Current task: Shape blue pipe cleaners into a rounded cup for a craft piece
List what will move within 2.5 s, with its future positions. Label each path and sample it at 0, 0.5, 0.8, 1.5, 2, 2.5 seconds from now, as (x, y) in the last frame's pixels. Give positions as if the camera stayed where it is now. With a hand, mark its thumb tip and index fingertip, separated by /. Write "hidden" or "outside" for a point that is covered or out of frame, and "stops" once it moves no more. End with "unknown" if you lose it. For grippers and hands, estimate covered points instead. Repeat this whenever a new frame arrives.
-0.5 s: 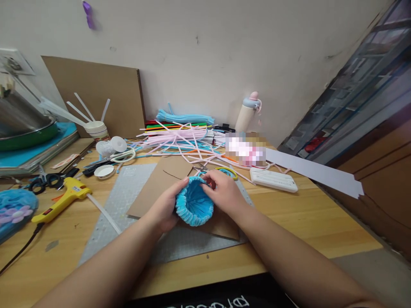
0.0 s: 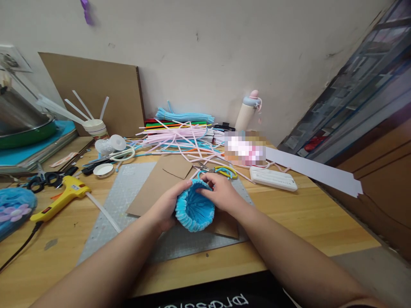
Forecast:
blue pipe cleaner cup: (195, 206) (197, 200) (197, 200) (197, 203) (190, 180) (189, 193)
left hand: (193, 181)/(200, 184) (197, 188)/(201, 186) (196, 189)/(200, 188) (198, 191)/(200, 192) (184, 174)/(188, 172) (182, 188)/(183, 184)
right hand: (198, 190)/(198, 186) (201, 188)/(198, 188) (201, 188)/(199, 190) (197, 191)/(197, 189) (200, 177)/(201, 169) (192, 192)/(192, 179)

